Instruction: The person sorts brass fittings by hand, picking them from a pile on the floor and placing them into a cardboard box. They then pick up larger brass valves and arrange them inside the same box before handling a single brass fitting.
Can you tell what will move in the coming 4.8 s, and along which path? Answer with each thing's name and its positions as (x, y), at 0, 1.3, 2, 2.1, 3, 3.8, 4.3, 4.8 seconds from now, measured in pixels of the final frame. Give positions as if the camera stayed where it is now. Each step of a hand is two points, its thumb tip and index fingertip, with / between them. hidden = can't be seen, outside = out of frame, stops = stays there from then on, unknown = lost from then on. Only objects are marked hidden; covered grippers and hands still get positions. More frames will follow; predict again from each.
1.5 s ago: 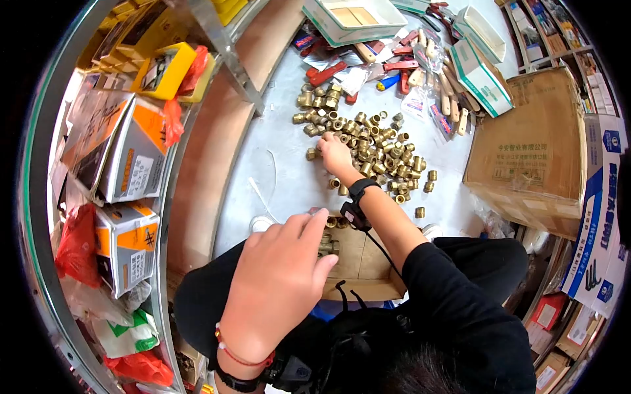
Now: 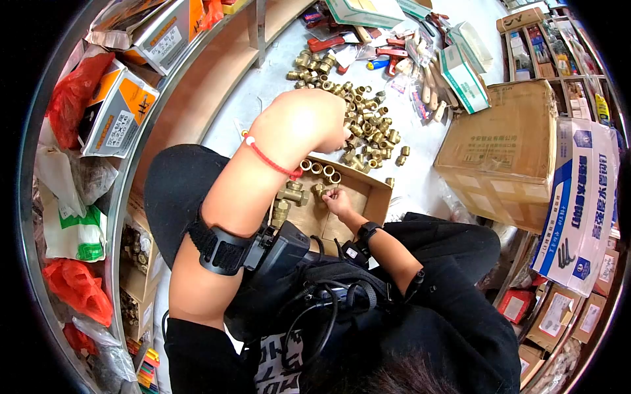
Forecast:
left hand: (339, 135)/(328, 115) (334, 136)/(325, 118) (332, 137)/(324, 117) (332, 137)/(324, 117) (347, 119)/(324, 115) (322, 148)/(309, 115) (308, 147)/(301, 124) (359, 162)/(342, 144)
right hand: (322, 196)/(325, 196) (317, 202)/(327, 198) (312, 198)/(321, 194) (312, 196)/(320, 192) (398, 162)/(393, 169) (481, 171)/(499, 141) (467, 185)/(494, 155) (452, 233)/(453, 209)

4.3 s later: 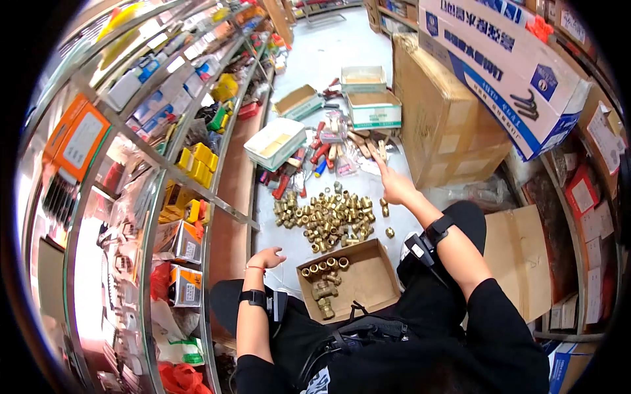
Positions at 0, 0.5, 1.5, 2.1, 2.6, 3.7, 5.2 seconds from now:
large brass tee valve: (292, 201) (292, 201) (292, 201) (292, 196) (289, 193) (336, 297) (338, 307)
left hand: (285, 258)/(280, 249) (277, 250)/(278, 247) (276, 187)/(272, 189) (297, 198)/(286, 193) (292, 197)/(285, 182) (344, 299)/(330, 297) (306, 288)/(302, 287)
right hand: (390, 191)/(379, 154) (393, 233)/(387, 217) (338, 157)/(337, 144) (344, 209)/(343, 202) (353, 216)/(344, 207) (362, 277)/(367, 277) (355, 275)/(348, 258)

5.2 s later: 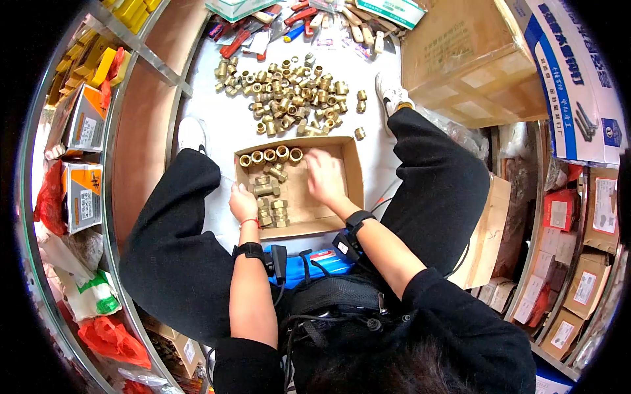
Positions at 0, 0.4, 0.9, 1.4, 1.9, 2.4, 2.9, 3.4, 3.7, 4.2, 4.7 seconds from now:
large brass tee valve: (312, 129) (312, 129) (312, 129) (308, 131) (315, 112) (304, 184) (305, 190) (298, 192) (298, 185) (298, 182) (290, 193)
right hand: (314, 178)/(311, 154) (344, 142)/(358, 132) (326, 129)/(337, 135) (319, 131)/(328, 135) (330, 108)/(342, 108) (321, 177)/(331, 175) (315, 187)/(327, 184) (310, 203)/(306, 184) (312, 192)/(311, 179) (311, 183)/(313, 179) (297, 188)/(298, 179)

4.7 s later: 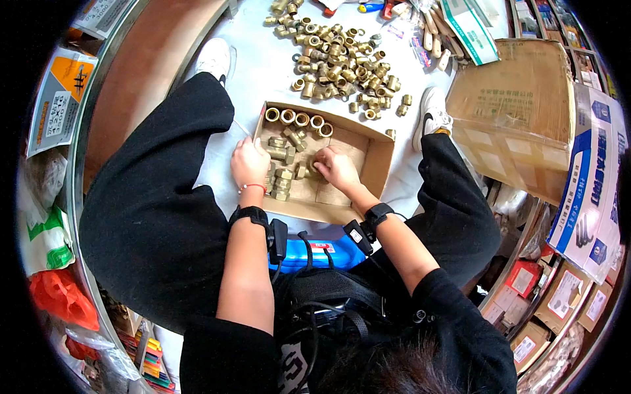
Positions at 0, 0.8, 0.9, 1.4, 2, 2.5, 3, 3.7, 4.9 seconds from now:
large brass tee valve: (309, 169) (312, 166) (313, 168) (302, 181) (303, 182) (306, 185) (307, 185) (300, 184) (301, 186)
right hand: (317, 166)/(320, 157) (315, 180)/(329, 169) (311, 179)/(329, 173) (302, 181)/(312, 194) (306, 185)/(318, 193) (312, 185)/(323, 193) (311, 181)/(317, 163) (299, 177)/(307, 168) (274, 147)/(274, 140)

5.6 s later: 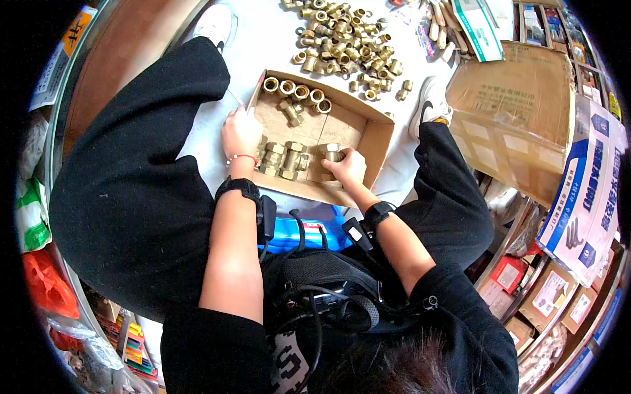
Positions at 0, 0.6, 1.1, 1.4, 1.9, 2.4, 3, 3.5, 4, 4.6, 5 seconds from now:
small brass tee fitting: (291, 112) (291, 112) (291, 112) (291, 112) (291, 112) (291, 112) (291, 112) (292, 113) (288, 113) (272, 125) (270, 123)
large brass tee valve: (329, 162) (320, 165) (313, 165) (315, 166) (319, 168) (311, 167) stops
right hand: (325, 162)/(342, 155) (323, 159)/(336, 158) (318, 159)/(323, 163) (321, 160)/(331, 161) (327, 163)/(330, 166) (320, 161)/(323, 167) (303, 141)/(303, 130) (294, 140)/(291, 126) (283, 139)/(286, 127) (274, 142)/(276, 138) (277, 137)/(281, 127)

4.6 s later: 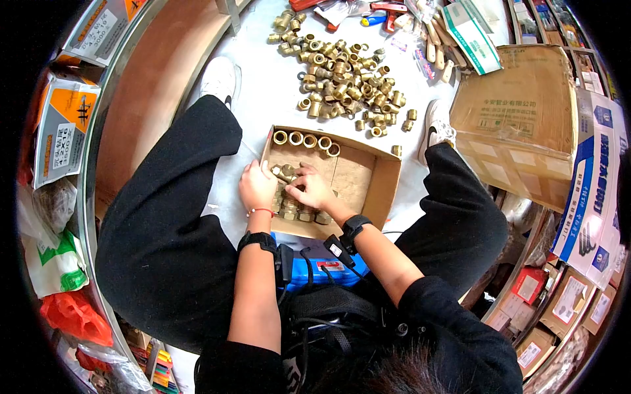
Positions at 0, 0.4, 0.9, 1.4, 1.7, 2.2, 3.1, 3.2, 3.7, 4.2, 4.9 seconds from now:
small brass tee fitting: (285, 174) (283, 174) (286, 171) (285, 170) (284, 162) (277, 164) (282, 164) (284, 166) (300, 196) hidden hidden
left hand: (264, 163)/(260, 170) (264, 162)/(259, 169) (264, 162)/(259, 169) (264, 163)/(260, 168) (264, 163)/(260, 168) (265, 162)/(260, 168) (269, 168)/(260, 163) (273, 170)/(260, 152) (287, 201)/(278, 195) (358, 186)/(334, 188) (337, 196)/(339, 179)
right hand: (289, 190)/(291, 185) (291, 185)/(294, 175) (295, 183)/(300, 168) (290, 181)/(299, 172) (281, 174)/(291, 177) (277, 176)/(282, 178) (280, 170)/(288, 171) (287, 176)/(294, 171) (314, 198)/(313, 193) (353, 189)/(357, 179) (345, 188)/(344, 183)

